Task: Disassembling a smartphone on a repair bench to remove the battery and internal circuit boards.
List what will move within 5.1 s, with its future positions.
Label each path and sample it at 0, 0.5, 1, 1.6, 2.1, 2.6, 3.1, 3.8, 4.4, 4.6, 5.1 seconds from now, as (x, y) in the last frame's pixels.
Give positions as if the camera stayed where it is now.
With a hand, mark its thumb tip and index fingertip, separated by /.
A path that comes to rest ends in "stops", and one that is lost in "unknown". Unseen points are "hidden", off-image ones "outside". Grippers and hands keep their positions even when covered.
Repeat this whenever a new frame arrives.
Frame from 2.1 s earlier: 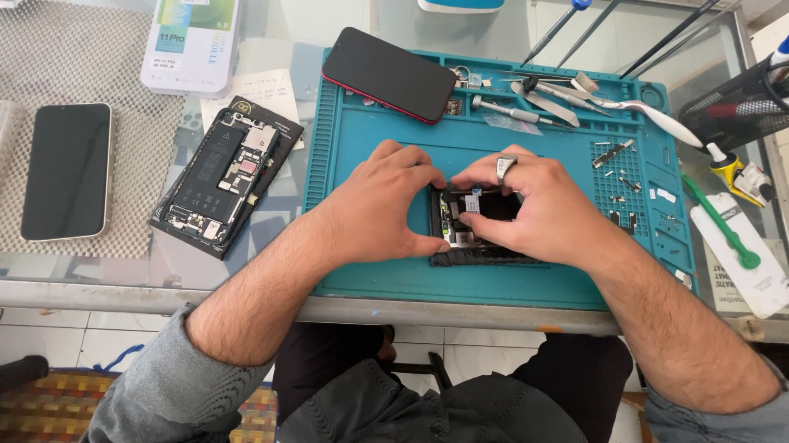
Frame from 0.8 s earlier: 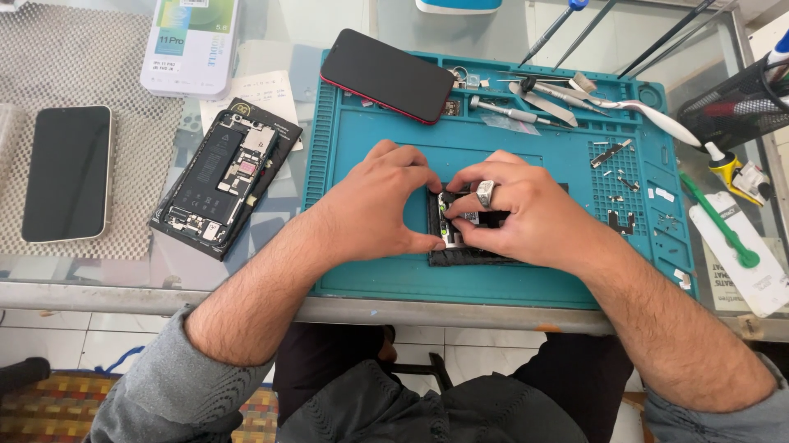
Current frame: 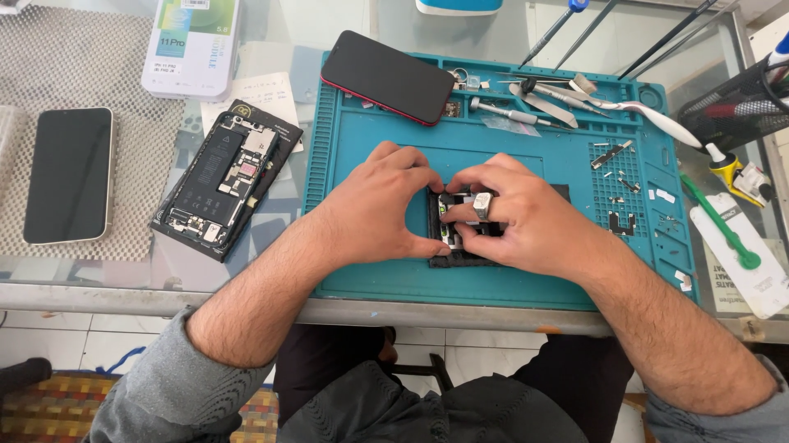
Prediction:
left hand: (440, 251)/(435, 195) (440, 250)/(435, 194) (443, 244)/(444, 205) (443, 254)/(445, 195) (443, 253)/(445, 195) (443, 251)/(444, 195) (444, 253)/(446, 207) (441, 251)/(447, 205) (442, 250)/(449, 199) (445, 252)/(450, 194) outside
right hand: (458, 224)/(437, 218) (461, 222)/(441, 208) (513, 184)/(480, 169) (482, 226)/(460, 195) (466, 222)/(456, 196) (462, 219)/(457, 196) (461, 220)/(455, 195) (462, 221)/(458, 197) (480, 205)/(465, 190) (490, 179)/(480, 167) (539, 133)/(531, 143)

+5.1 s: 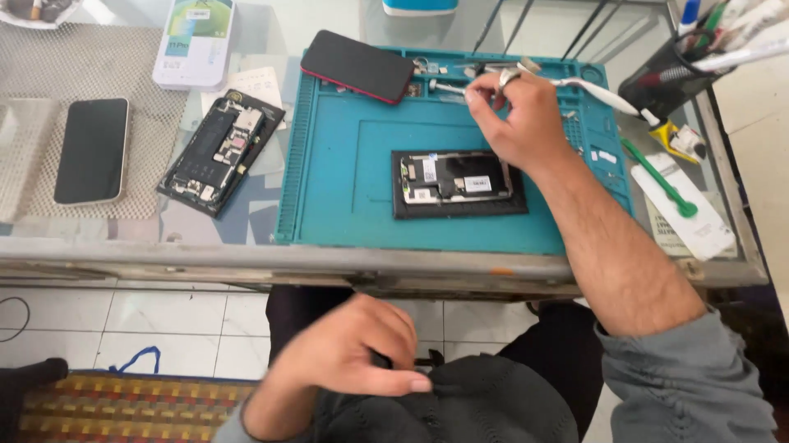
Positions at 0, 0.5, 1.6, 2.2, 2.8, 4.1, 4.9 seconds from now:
silver precision screwdriver: (452, 89) (452, 89) (452, 89) (452, 89) (459, 87) (489, 78) (484, 85)
small clear plastic film: (450, 98) (450, 98) (450, 98) (450, 98) (450, 98) (444, 97) (434, 79)
left hand: (429, 388)/(403, 381) (428, 371)/(409, 365) (425, 359)/(417, 363) (431, 370)/(421, 366) (409, 225)/(401, 133) (425, 87)/(419, 46) (445, 96)/(434, 100)
right hand: (472, 93)/(469, 104) (488, 92)/(474, 86) (503, 85)/(503, 76) (510, 77)/(500, 68) (468, 102)/(470, 92) (462, 93)/(462, 91) (447, 107)/(451, 102)

